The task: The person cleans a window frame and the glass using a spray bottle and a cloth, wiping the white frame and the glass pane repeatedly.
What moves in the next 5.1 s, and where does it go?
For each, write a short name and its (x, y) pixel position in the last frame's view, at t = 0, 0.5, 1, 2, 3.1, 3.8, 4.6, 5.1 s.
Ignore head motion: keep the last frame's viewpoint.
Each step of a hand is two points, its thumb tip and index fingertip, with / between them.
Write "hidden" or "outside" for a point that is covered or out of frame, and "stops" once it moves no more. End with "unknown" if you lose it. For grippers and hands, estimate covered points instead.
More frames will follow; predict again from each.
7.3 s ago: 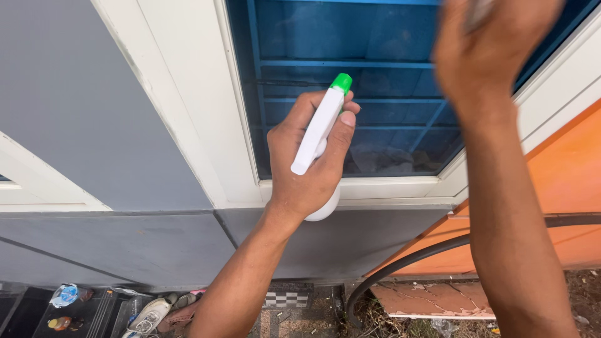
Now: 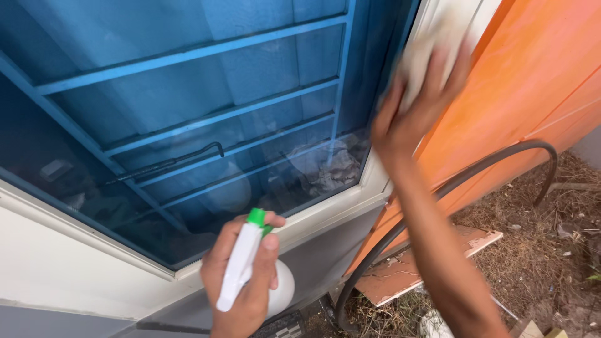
white spray bottle with green nozzle: (254, 270) (281, 267) (292, 264) (304, 282) outside outside outside outside
white and orange checked cloth: (432, 58) (414, 124) (406, 152) (394, 193) (228, 276) (158, 317) (243, 254) (317, 210)
left hand: (269, 237)/(267, 222) (298, 233)/(297, 221) (310, 232)/(308, 219) (315, 250)/(313, 237) outside outside outside outside
right hand: (404, 84)/(443, 55) (394, 138)/(434, 119) (441, 38)/outside (380, 200)/(406, 184) (220, 288)/(199, 293) outside/(132, 334) (247, 262)/(238, 244) (321, 209)/(314, 197)

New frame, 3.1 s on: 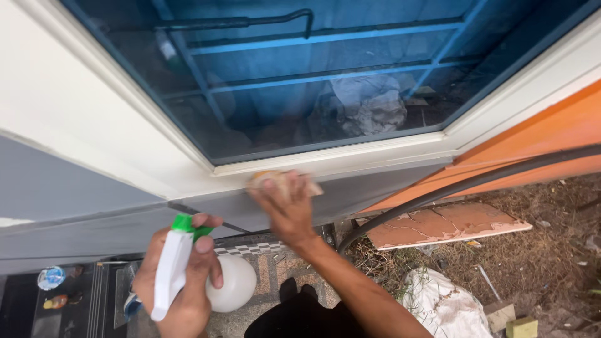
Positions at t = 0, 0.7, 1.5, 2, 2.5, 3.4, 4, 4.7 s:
white spray bottle with green nozzle: (195, 274) (161, 300) (183, 273) (191, 270) (174, 282) (172, 292) (158, 307) (254, 271)
white and orange checked cloth: (284, 184) (211, 195) (321, 172) (416, 157) (242, 178) (273, 165) (279, 181) (283, 190)
left hand: (204, 240)/(201, 224) (165, 262)/(164, 249) (193, 238)/(194, 221) (203, 234)/(205, 218) (183, 249)/(185, 232) (180, 257)/(181, 243) (162, 272)/(163, 255) (270, 251)/(276, 207)
right hand: (271, 192)/(253, 188) (201, 214)/(187, 201) (321, 182)/(321, 159) (423, 158)/(422, 141) (234, 193)/(226, 167) (249, 180)/(240, 162) (259, 190)/(256, 180) (303, 249)/(285, 218)

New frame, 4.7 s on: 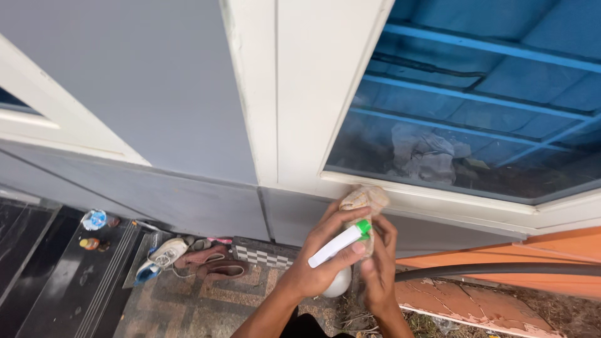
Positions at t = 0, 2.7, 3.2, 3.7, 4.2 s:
white spray bottle with green nozzle: (337, 260) (501, 249) (491, 251) (485, 248) (494, 255)
white and orange checked cloth: (364, 203) hidden outside hidden hidden
left hand: (361, 247)/(368, 213) outside outside outside unknown
right hand: (373, 258)/(354, 228) (476, 238)/(505, 193) (471, 237)/(496, 202) (465, 238)/(467, 214) (472, 238)/(489, 209)

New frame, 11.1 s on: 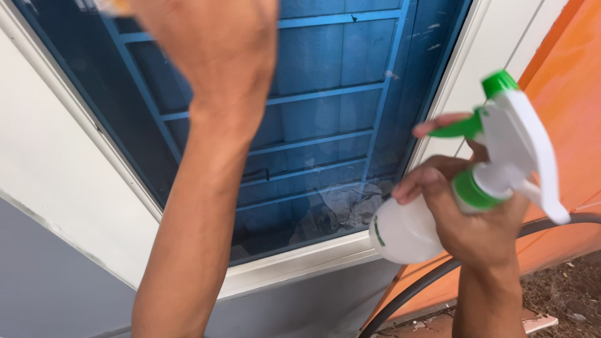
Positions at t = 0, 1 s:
white spray bottle with green nozzle: (460, 199) (523, 286)
right hand: (430, 164)/(467, 110) (502, 237)/(544, 216)

